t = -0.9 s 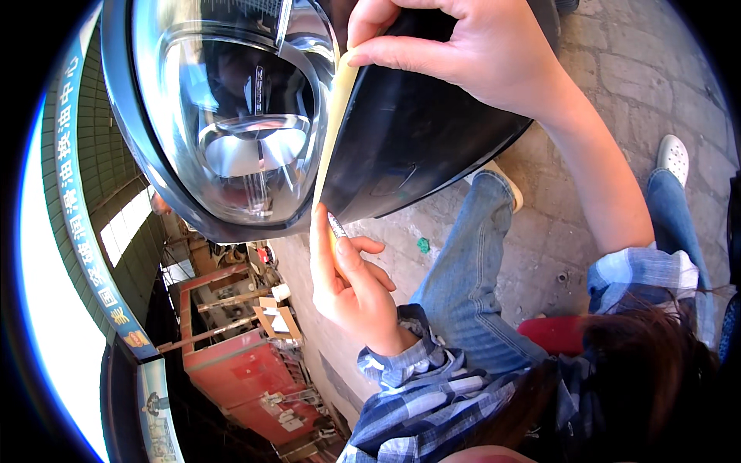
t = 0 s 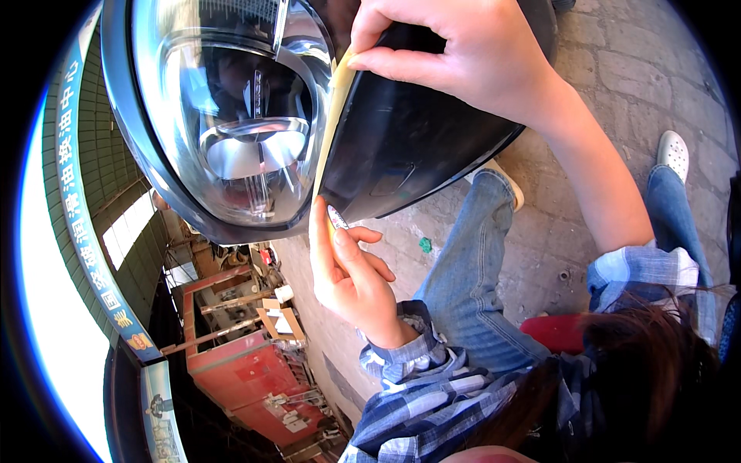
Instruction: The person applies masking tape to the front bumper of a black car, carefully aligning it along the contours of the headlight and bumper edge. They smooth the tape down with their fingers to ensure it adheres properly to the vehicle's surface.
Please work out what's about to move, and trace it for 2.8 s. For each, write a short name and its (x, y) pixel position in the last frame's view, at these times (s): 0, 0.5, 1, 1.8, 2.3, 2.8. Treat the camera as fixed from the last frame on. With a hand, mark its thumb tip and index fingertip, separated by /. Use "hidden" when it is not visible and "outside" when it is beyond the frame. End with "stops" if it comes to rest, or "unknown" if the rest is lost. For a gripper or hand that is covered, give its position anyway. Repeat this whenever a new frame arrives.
right hand: (362, 50)/(389, 36) outside (372, 38)/(397, 21) (358, 58)/(368, 40) (369, 75)/(378, 53) (353, 48)/(361, 27)

